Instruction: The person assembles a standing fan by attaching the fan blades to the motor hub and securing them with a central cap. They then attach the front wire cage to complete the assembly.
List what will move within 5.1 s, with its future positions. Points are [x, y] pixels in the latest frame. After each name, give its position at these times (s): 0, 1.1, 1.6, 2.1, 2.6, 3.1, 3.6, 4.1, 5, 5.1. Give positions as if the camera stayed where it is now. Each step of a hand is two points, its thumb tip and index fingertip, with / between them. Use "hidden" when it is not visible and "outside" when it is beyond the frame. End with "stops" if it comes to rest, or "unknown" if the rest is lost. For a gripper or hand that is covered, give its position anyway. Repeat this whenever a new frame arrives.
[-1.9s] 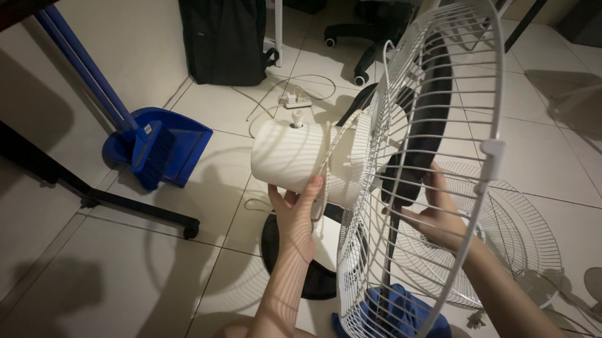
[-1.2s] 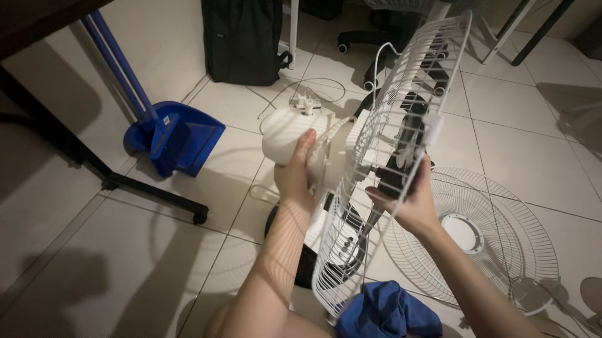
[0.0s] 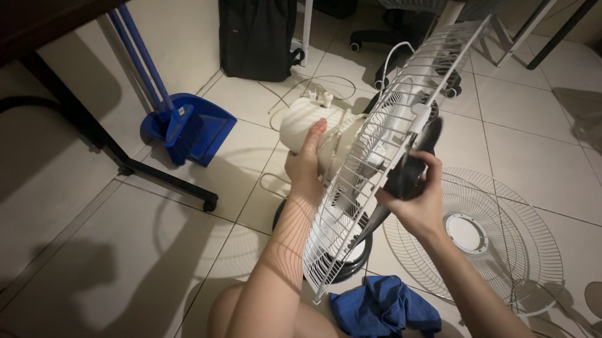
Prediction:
black three-blade fan propeller: [406, 177] [386, 193] [385, 198] [352, 192] [351, 194] [353, 196] [356, 200] [378, 188] [362, 208] [362, 209]
white fan with rear wire cage and round black base: [362, 158] [362, 174] [362, 174] [362, 174] [362, 174] [362, 174] [362, 174] [362, 174] [329, 168] [330, 169]
left hand: [322, 126]/[311, 134] [398, 261]/[391, 237] [400, 223]/[383, 193] [347, 216]/[309, 210] [355, 203]/[347, 195] [351, 214]/[346, 197] [320, 233]/[328, 210] [400, 211]/[404, 202] [316, 189]/[344, 167] [316, 188]/[345, 167]
right hand: [379, 192]/[413, 156] [407, 200]/[385, 183] [382, 209]/[377, 189] [354, 205]/[355, 181] [352, 204]/[357, 183] [357, 206]/[365, 174] [348, 229]/[359, 189] [340, 225]/[355, 197] [350, 234]/[360, 195] [351, 235]/[360, 195]

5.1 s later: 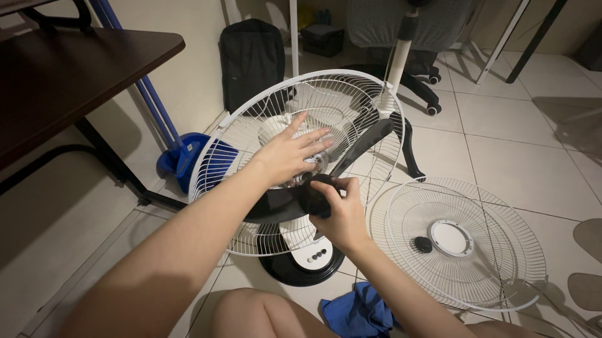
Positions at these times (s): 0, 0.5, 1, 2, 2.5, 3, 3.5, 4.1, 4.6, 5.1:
black three-blade fan propeller: [320, 193] [340, 206] [382, 213] [373, 220] [369, 205] [359, 197] [358, 193] [354, 186] [377, 159] [376, 155]
white fan with rear wire cage and round black base: [299, 169] [304, 168] [306, 170] [306, 170] [306, 170] [306, 170] [296, 165] [323, 151] stops
left hand: [289, 184]/[310, 166] [298, 176]/[318, 167] [306, 192]/[306, 175] [360, 221]/[353, 227] [354, 211]/[352, 217] [347, 215]/[332, 201] [228, 194]/[182, 187] [249, 176]/[211, 155] [324, 168]/[291, 140] [321, 178]/[296, 147]
right hand: [316, 216]/[315, 182] [333, 225]/[333, 195] [374, 236]/[393, 196] [370, 255]/[395, 209] [415, 230]/[421, 204] [357, 227]/[364, 208] [357, 214]/[368, 197] [355, 216]/[364, 192] [385, 195]/[397, 158] [410, 185]/[415, 144]

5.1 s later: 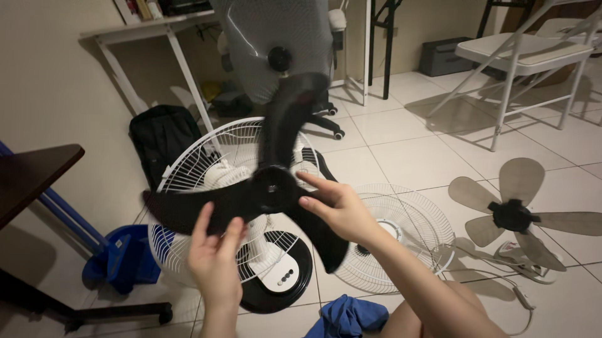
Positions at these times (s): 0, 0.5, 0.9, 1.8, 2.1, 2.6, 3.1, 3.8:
black three-blade fan propeller: [273, 190] [281, 204] [290, 213] [308, 210] [358, 224] [372, 212] [361, 240] [354, 235]
left hand: [236, 222]/[210, 204] [244, 241]/[232, 234] [248, 240]/[251, 260] [283, 255]/[292, 256] [283, 235]/[303, 240] [346, 220]/[346, 224] [330, 257]/[335, 250] [313, 262]/[310, 264]
right hand: [302, 204]/[297, 173] [344, 195]/[316, 178] [324, 203]/[338, 165] [313, 237]/[316, 206] [371, 233]/[366, 217] [389, 213]/[384, 207] [384, 257]/[369, 245] [393, 256]/[383, 235]

